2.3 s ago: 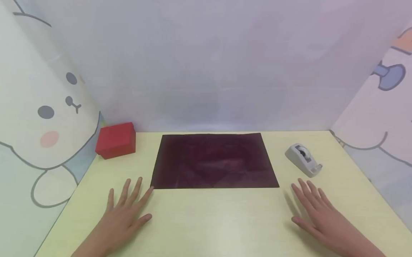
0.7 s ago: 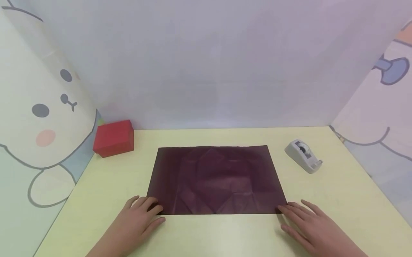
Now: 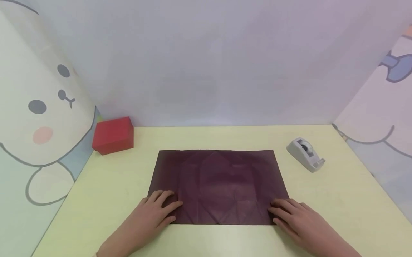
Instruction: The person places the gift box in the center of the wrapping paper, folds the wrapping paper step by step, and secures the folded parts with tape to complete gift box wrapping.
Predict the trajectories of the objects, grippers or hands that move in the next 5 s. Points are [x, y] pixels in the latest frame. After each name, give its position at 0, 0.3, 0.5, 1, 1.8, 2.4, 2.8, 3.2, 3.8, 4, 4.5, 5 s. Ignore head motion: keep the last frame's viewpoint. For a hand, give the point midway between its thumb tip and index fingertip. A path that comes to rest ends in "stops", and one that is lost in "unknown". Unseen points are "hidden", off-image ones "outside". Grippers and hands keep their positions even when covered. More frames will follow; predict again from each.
red gift box: [113, 136] [113, 136] [113, 136] [113, 136] [113, 136] [113, 136] [113, 136] [114, 135] [114, 136] [115, 135] [123, 136] [127, 138]
left hand: [178, 213] [192, 203] [206, 198] [195, 201] [206, 187] [157, 155] [113, 134] [94, 128] [97, 141] [97, 142] [104, 143] [103, 140]
right hand: [271, 220] [259, 204] [241, 198] [259, 199] [244, 186] [252, 186] [252, 186] unknown

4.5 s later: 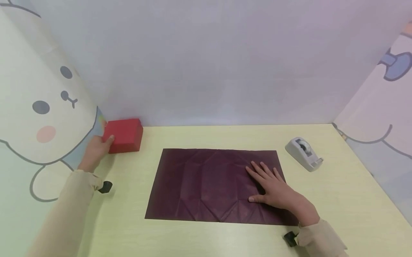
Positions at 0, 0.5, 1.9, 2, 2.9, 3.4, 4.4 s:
red gift box: [123, 136] [127, 138] [156, 149] [164, 151] [211, 170] [220, 174] [220, 175]
left hand: [105, 142] [104, 140] [138, 141] [148, 141] [203, 156] [213, 159] [197, 186]

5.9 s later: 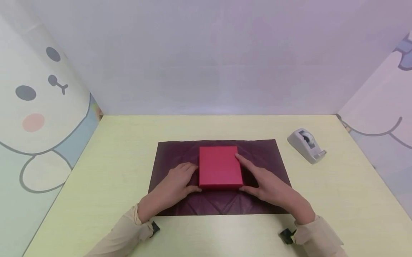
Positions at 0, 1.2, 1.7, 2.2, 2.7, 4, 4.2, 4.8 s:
red gift box: [220, 168] [220, 170] [211, 171] stops
left hand: [200, 180] [199, 181] [192, 167] [211, 180] stops
right hand: [239, 175] [240, 175] [240, 175] [240, 173] [273, 156] [282, 156] [278, 161] [262, 150]

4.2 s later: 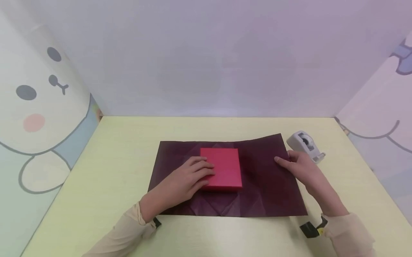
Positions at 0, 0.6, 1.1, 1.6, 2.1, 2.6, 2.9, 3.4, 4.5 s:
purple and magenta wrapping paper: [224, 177] [218, 176] [207, 176] [203, 176] stops
red gift box: [220, 169] [220, 169] [220, 169] [220, 169] [220, 169] [220, 169] [220, 169] [202, 165] [204, 169]
left hand: [211, 181] [211, 181] [211, 181] [211, 181] [207, 174] [205, 169] [209, 181] [209, 182] [166, 166]
right hand: [278, 162] [262, 152] [241, 148] [230, 154] [223, 159] [217, 162] [232, 150] [239, 172] [238, 173]

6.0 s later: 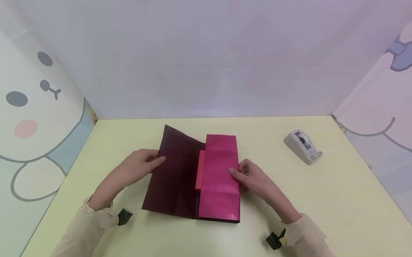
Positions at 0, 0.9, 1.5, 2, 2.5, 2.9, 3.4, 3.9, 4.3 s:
purple and magenta wrapping paper: [198, 176] [217, 177] stops
left hand: [157, 164] [202, 164] [211, 167] [216, 173] [221, 175] [215, 170] [218, 180] [210, 153] [219, 142]

